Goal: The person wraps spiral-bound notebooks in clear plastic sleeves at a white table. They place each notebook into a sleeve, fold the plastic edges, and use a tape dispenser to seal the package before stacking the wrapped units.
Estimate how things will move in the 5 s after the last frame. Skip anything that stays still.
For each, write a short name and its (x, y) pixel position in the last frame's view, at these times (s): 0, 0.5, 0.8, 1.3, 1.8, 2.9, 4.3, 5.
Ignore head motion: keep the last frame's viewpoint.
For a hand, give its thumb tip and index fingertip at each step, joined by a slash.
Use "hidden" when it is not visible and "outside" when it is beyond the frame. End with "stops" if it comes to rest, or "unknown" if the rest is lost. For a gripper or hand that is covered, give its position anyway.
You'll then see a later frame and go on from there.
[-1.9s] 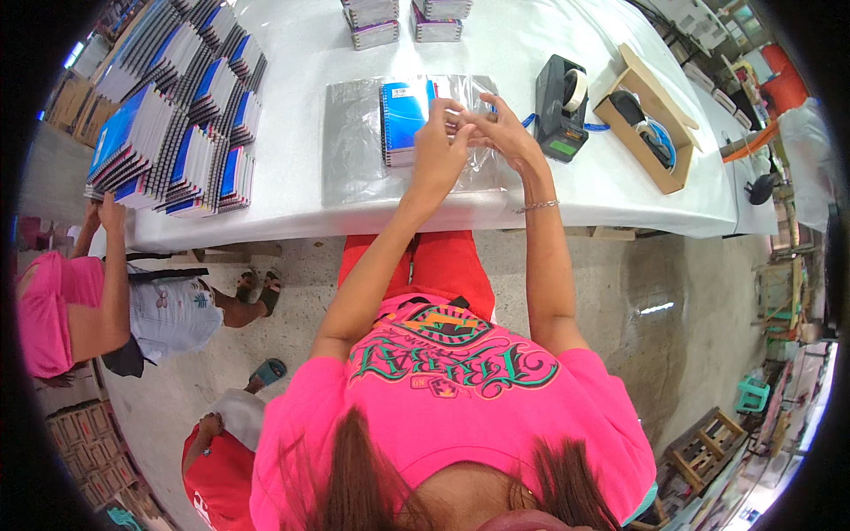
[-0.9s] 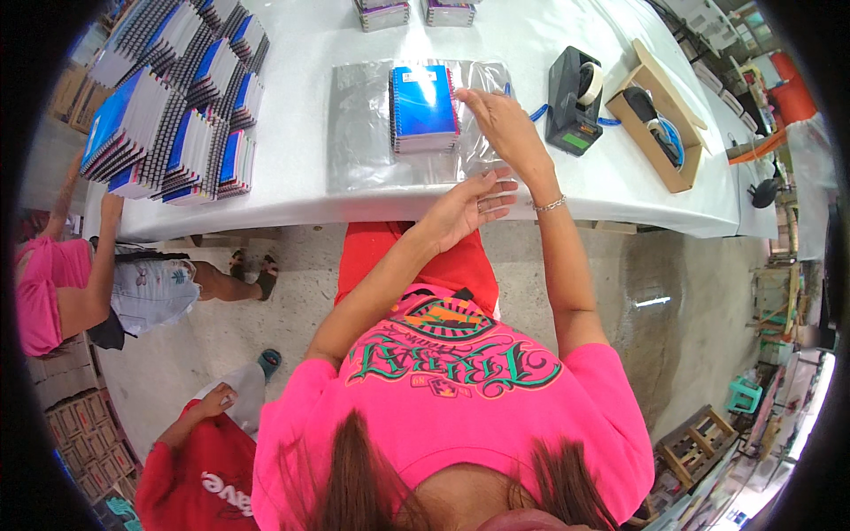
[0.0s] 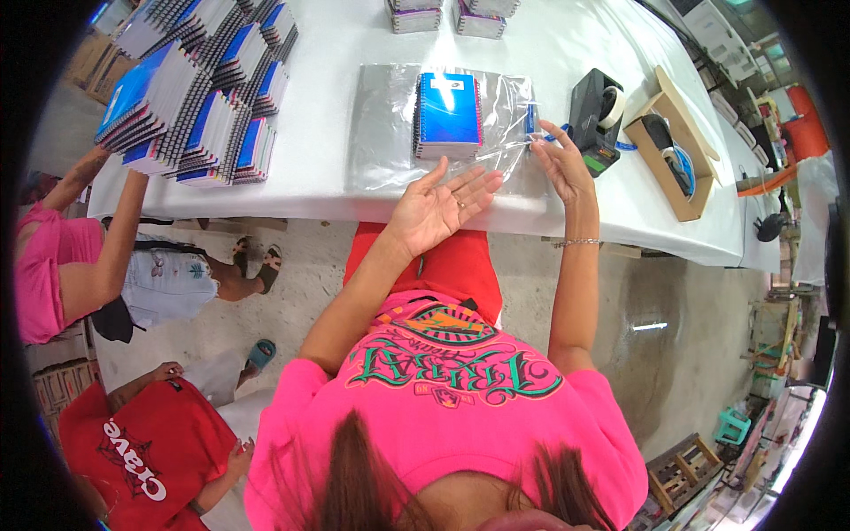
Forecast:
left hand: (441, 156)/(485, 168) (390, 155)/(375, 159) (397, 167)/(385, 160) (383, 144)/(379, 153) (382, 146)/(350, 126) (397, 107)/(364, 71) (420, 75)/(411, 77) (434, 86)/(425, 90)
right hand: (540, 137)/(539, 124) (536, 156)/(544, 132) (541, 156)/(546, 132) (539, 153)/(546, 134) (512, 140)/(524, 104) (502, 104)/(503, 96) (475, 87)/(479, 95) (455, 91)/(463, 91)

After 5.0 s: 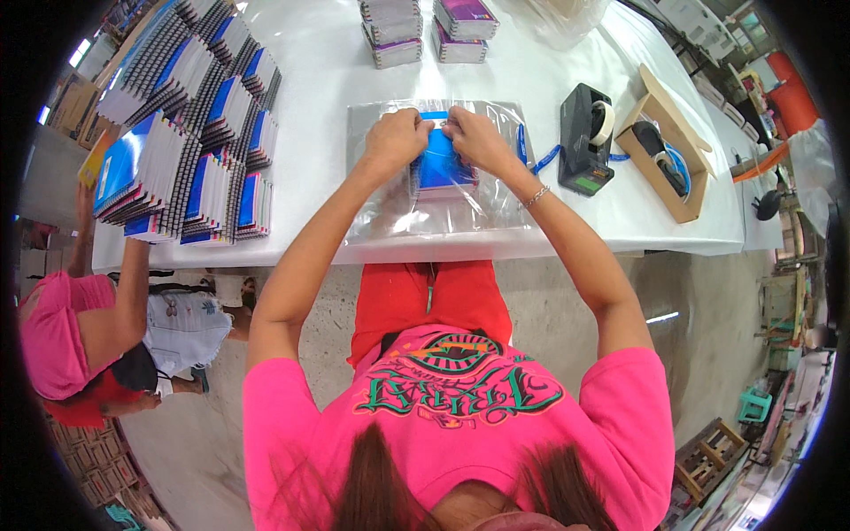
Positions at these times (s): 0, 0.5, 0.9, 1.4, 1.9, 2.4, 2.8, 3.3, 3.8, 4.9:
strip of clear tape: hidden hidden hidden hidden hidden hidden (611, 157) (586, 182) (434, 130) hidden
left hand: (423, 123)/(414, 127) (432, 168)/(432, 125) (448, 176)/(445, 121) (447, 172)/(442, 121) (436, 148)/(429, 121) (434, 153)/(425, 130) (435, 152)/(426, 128) (438, 155)/(430, 129) (437, 157)/(425, 127) (451, 168)/(407, 112)
right hand: (444, 126)/(452, 124) (451, 123)/(453, 131) (448, 125)/(453, 128) (460, 139)/(447, 133) (440, 162)/(436, 123) (612, 156)/(615, 160) (619, 154)/(615, 162) (584, 188)/(582, 190) (435, 138)/(448, 143) (473, 135)/(474, 109)

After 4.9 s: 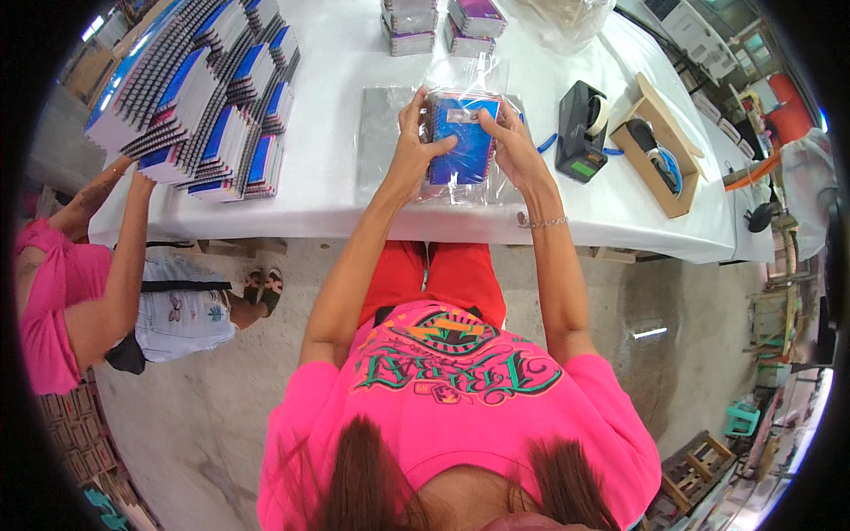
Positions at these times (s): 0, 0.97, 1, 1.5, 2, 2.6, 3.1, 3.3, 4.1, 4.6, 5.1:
stack of blue spiral notebooks: (461, 141) (448, 131) (448, 131) (449, 131) (446, 136) (452, 133) (446, 135) (444, 136) (462, 132) (451, 135) (451, 127)
clear plastic wrapping sheet: (461, 138) (447, 124) (448, 125) (449, 128) (446, 131) (452, 128) (446, 131) (443, 132) (462, 130) (452, 132) (452, 126)
strip of clear tape: hidden hidden hidden hidden hidden hidden hidden hidden hidden (607, 144) (589, 169)
left hand: (457, 143)/(420, 92) (457, 70)/(454, 64) (460, 62)/(457, 55) (447, 137)/(421, 101) (446, 125)/(445, 104) (446, 102)/(435, 73) (441, 99)/(443, 96) (441, 105)/(448, 98) (452, 135)/(468, 117) (453, 132)/(462, 121) (438, 130)/(442, 126)
right hand: (480, 112)/(481, 94) (500, 76)/(499, 69) (505, 72)/(505, 64) (470, 146)/(490, 100) (465, 122)/(462, 104) (468, 100)/(467, 79) (465, 103)/(455, 95) (461, 122)/(453, 98) (627, 169)/(632, 175) (608, 148)/(606, 157) (595, 176)/(590, 179)

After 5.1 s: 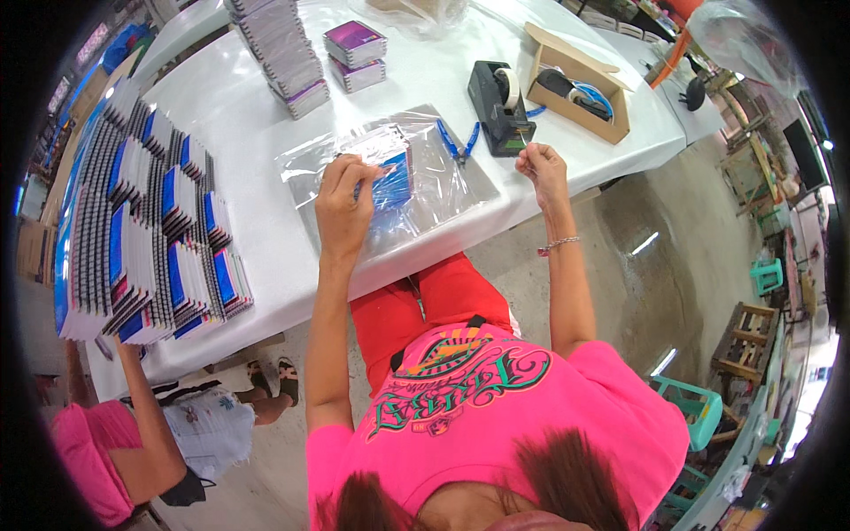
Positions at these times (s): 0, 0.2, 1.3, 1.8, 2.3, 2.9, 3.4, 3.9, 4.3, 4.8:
stack of blue spiral notebooks: (381, 169) (385, 168) (394, 189) (393, 180) (367, 137) (383, 188) (366, 184) stops
clear plastic wrapping sheet: (381, 166) (386, 165) (392, 190) (388, 180) (364, 134) (376, 186) (368, 177) stops
strip of clear tape: (523, 138) (529, 158) (376, 164) (398, 180) hidden hidden hidden hidden hidden hidden
left hand: (370, 176)/(373, 171) (375, 176)/(379, 171) (368, 175)/(376, 138) (400, 162)/(381, 119) (319, 164)/(285, 138) (336, 183)/(327, 143) (330, 109)/(317, 89) (303, 123)/(285, 90) (345, 176)/(333, 154) (342, 152)/(327, 143)
right hand: (531, 142)/(528, 147) (526, 157)/(525, 162) (375, 159)/(386, 171) (381, 190)/(409, 194) (364, 155)/(373, 103) (365, 183)/(355, 139) (353, 99)/(353, 76) (398, 97)/(385, 75) (363, 178)/(362, 167) (386, 129)/(377, 101)

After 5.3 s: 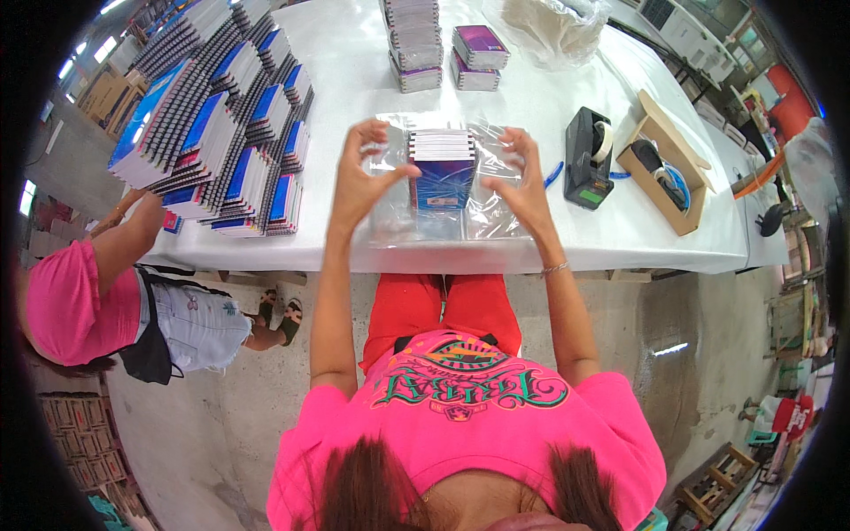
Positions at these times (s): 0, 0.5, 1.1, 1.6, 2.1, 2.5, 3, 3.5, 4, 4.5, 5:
strip of clear tape: hidden hidden hidden hidden hidden hidden hidden hidden hidden (609, 165) (605, 195)
left hand: (417, 171)/(385, 126) (434, 172)/(432, 147) (445, 154)/(433, 122) (437, 167)/(430, 145) (433, 155)/(426, 142) (439, 146)/(429, 127) (434, 140)/(439, 133) (431, 146)/(439, 142) (435, 171)/(443, 151) stops
right hand: (479, 184)/(509, 132) (449, 186)/(455, 149) (449, 175)/(453, 148) (453, 165)/(453, 150) (457, 160)/(455, 151) (456, 145)/(465, 119) (458, 142)/(447, 132) (453, 167)/(448, 144) (471, 167)/(478, 140) (608, 169)/(605, 181) (610, 198)/(601, 206)

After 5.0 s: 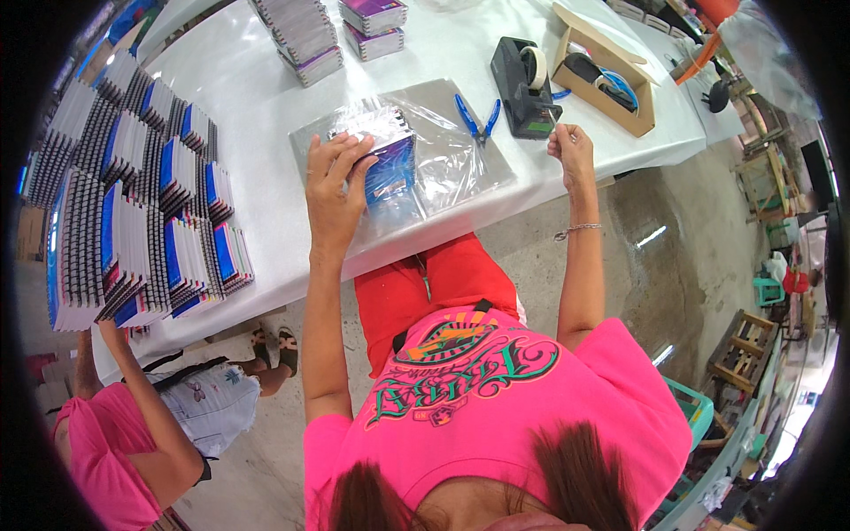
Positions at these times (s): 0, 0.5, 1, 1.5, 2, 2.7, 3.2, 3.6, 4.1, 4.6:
stack of blue spiral notebooks: (382, 158) (374, 156) (360, 166) (359, 172) (370, 157) (372, 161) outside outside outside outside
clear plastic wrapping sheet: (382, 155) (374, 153) (360, 164) (358, 169) (370, 157) (372, 161) outside outside outside outside
strip of clear tape: (552, 119) (422, 140) (375, 143) (382, 146) (393, 172) hidden hidden hidden hidden hidden
left hand: (367, 161)/(370, 139) (370, 164)/(372, 141) (372, 162)/(372, 142) (371, 170)/(378, 126) (368, 179)/(355, 121) (324, 211)/(307, 190) (336, 208)/(324, 196) stops
right hand: (558, 121)/(551, 131) (426, 132)/(428, 144) (378, 139)/(390, 153) (381, 143)/(396, 157) (403, 180)/(428, 180) (365, 174)/(336, 116) (390, 20)/outside (382, 16)/outside outside (378, 24)/(392, 22)

